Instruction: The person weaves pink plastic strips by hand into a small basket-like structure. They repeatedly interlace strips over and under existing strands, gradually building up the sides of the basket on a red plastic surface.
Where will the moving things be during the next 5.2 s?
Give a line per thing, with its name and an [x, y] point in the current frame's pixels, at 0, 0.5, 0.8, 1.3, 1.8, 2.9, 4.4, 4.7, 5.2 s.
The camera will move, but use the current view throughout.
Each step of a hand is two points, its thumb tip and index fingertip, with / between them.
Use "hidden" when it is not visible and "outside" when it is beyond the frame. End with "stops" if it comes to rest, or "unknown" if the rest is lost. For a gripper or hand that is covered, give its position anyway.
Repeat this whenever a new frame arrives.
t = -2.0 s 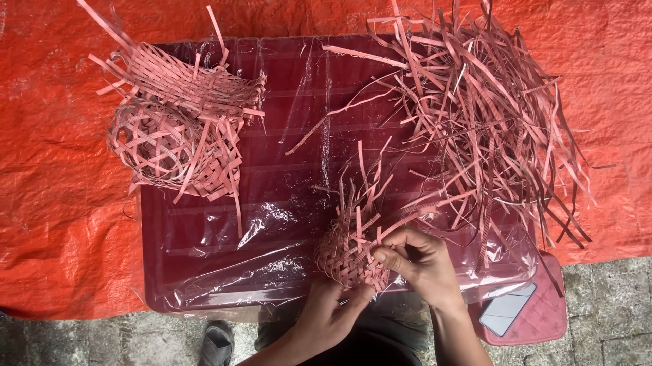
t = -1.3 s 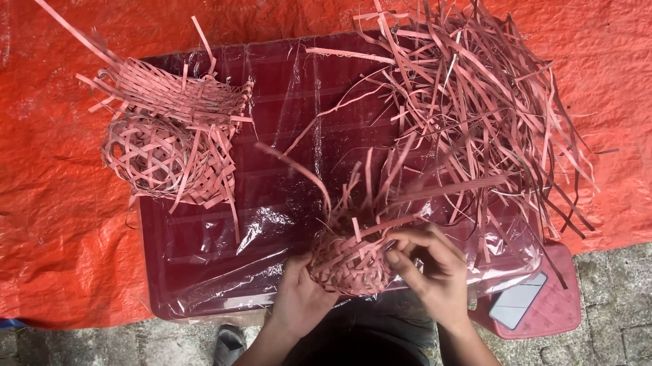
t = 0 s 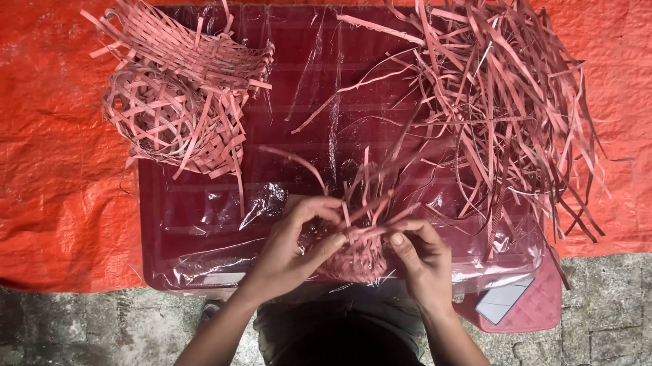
small pink woven basket with loose strip ends: [354, 254] [361, 262] [359, 269] [368, 278] [372, 270] [368, 260] [359, 274] [363, 279] [365, 283]
left hand: [342, 241]/[342, 210] [359, 267]/[360, 242] [362, 276]/[360, 248] [372, 282]/[371, 268] [365, 266]/[364, 251] [371, 301]/[339, 230] [345, 293]/[353, 249] [336, 272]/[360, 255] [344, 280]/[364, 259]
right hand: [395, 238]/[392, 231] [396, 247]/[415, 233] [395, 263]/[400, 254] [394, 260]/[395, 254] [424, 255]/[439, 255] [376, 294]/[402, 232] [389, 256]/[389, 226] [377, 257]/[381, 224] [413, 240]/[417, 220]

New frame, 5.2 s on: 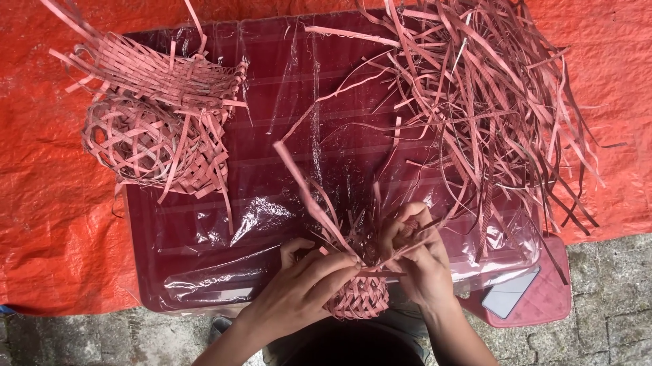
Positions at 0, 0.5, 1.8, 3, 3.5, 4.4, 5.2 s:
left hand: [339, 285]/[355, 264] [334, 279]/[352, 261] [335, 285]/[358, 258] [342, 269]/[350, 251] [336, 266]/[356, 251] [354, 272]/[362, 273] [350, 276]/[355, 280]
right hand: [400, 242]/[403, 221] [384, 252]/[401, 213] [380, 272]/[394, 230] [385, 258]/[436, 218] [379, 268]/[380, 249] [379, 274]/[378, 259] [377, 285]/[379, 277]

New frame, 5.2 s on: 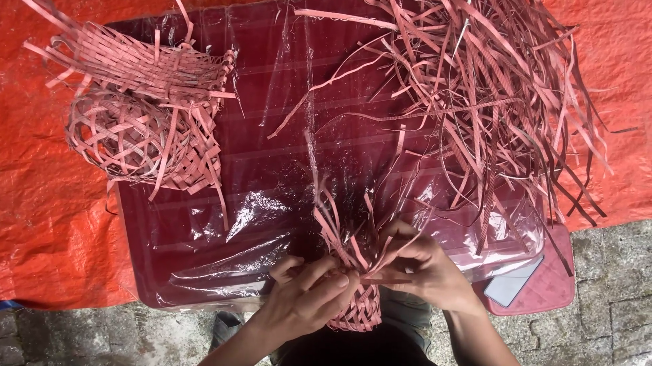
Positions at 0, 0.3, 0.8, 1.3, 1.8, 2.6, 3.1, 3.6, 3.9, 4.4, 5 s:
small pink woven basket with loose strip ends: [354, 298] [352, 297] [361, 278] [365, 280] [368, 291] [362, 290] [363, 290] [360, 292] [358, 299] [353, 306] [357, 302]
left hand: [349, 271]/[353, 276] [341, 269]/[339, 290] [367, 323]/[353, 272] [359, 280]/[354, 256] [358, 277]/[356, 271] [353, 276]/[360, 272] [359, 279]/[364, 269] [357, 275]/[369, 264] [355, 283]/[375, 272] [362, 284]/[373, 246] [359, 313]/[364, 255]
right hand: [375, 281]/[376, 274] [375, 277]/[377, 271] [386, 254]/[382, 240] [399, 255]/[390, 240] [394, 262]/[390, 248] [384, 271]/[382, 271] [378, 269]/[382, 253] [382, 282]/[375, 277] [379, 298]/[374, 286] [366, 307]/[372, 294] [374, 309]/[375, 290]

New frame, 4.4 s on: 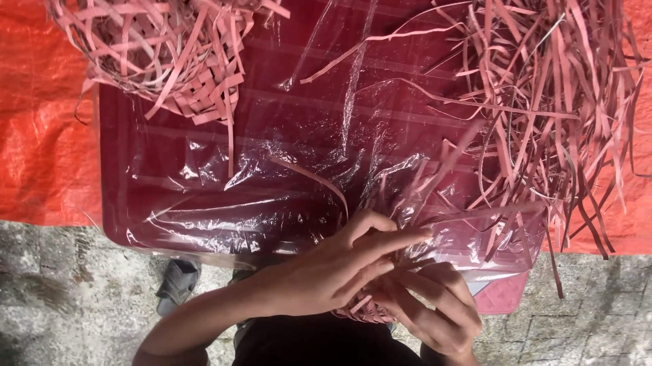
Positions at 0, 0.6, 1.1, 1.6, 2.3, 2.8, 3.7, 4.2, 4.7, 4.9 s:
small pink woven basket with loose strip ends: [367, 297] [368, 292] [369, 288] [368, 284] [353, 233] [355, 227] [356, 226] [356, 225] [357, 222] [358, 219]
left hand: [379, 275]/[418, 242] [387, 312]/[406, 250] [364, 299]/[368, 287] [357, 280]/[361, 273] [345, 253]/[334, 251] [361, 265]/[365, 257] [361, 273]/[365, 251] [364, 266]/[373, 229] [363, 265]/[373, 245] [362, 261]/[373, 242]
right hand: [374, 298]/[387, 287] [383, 302]/[386, 283] [391, 296]/[400, 292] [384, 291]/[395, 285] [385, 270]/[394, 266] [383, 266]/[389, 262] [384, 260]/[392, 258] [383, 260]/[392, 259] [379, 262]/[385, 257] [375, 260]/[387, 254]

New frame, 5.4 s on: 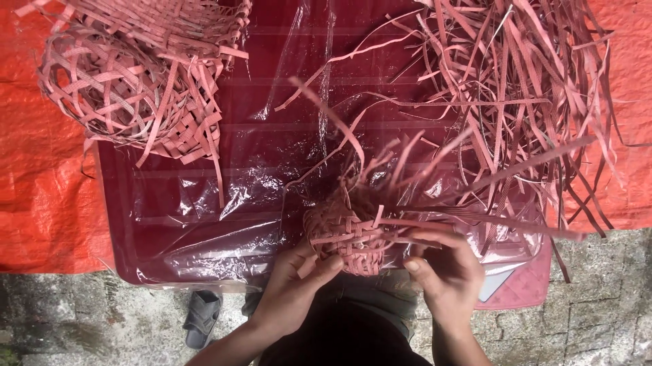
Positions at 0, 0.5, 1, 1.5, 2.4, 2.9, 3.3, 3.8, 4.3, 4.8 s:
small pink woven basket with loose strip ends: [346, 236] [355, 243] [359, 245] [369, 257] [366, 274] [367, 275] [373, 276] [366, 278] [366, 283] [362, 287]
left hand: [339, 263]/[349, 250] [358, 271]/[368, 255] [349, 274]/[352, 261] [365, 356]/[374, 337] [370, 256]/[384, 234] [364, 255]/[372, 240] [368, 267]/[369, 257] [369, 275]/[361, 254] [360, 273]/[364, 258] [378, 282]/[371, 268]
right hand: [410, 262]/[425, 238] [393, 258]/[397, 240] [404, 265]/[397, 233] [404, 258]/[394, 251] [384, 265]/[381, 250] [398, 263]/[380, 255] [388, 267]/[380, 255] [384, 279]/[377, 257] [377, 280]/[370, 269] [376, 280]/[369, 274]

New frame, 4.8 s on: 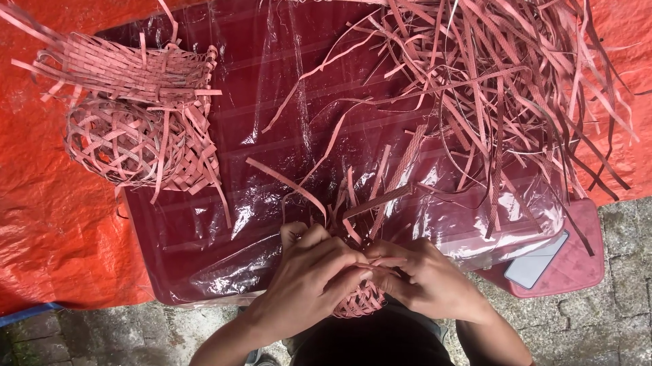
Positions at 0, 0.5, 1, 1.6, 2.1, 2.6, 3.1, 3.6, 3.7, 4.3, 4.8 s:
small pink woven basket with loose strip ends: [356, 285] [354, 288] [346, 287] [355, 281] [353, 285] [350, 287] [350, 285] [359, 278] [359, 276] [356, 268] [353, 259]
left hand: [368, 278]/[361, 265] [363, 271]/[352, 266] [351, 305]/[349, 256] [356, 292]/[358, 273] [324, 269]/[345, 244] [343, 263]/[349, 267] [346, 264]/[344, 270] [354, 271]/[348, 269] [355, 271]/[343, 269] [344, 264]/[341, 267] [341, 252]/[339, 255]
right hand: [371, 277]/[363, 272] [371, 277]/[360, 276] [367, 283]/[359, 276] [373, 278]/[361, 282] [365, 280]/[359, 271] [366, 279]/[357, 270] [368, 280]/[361, 269] [376, 274]/[370, 261] [374, 274]/[367, 261] [362, 265]/[359, 260] [364, 251]/[355, 244]

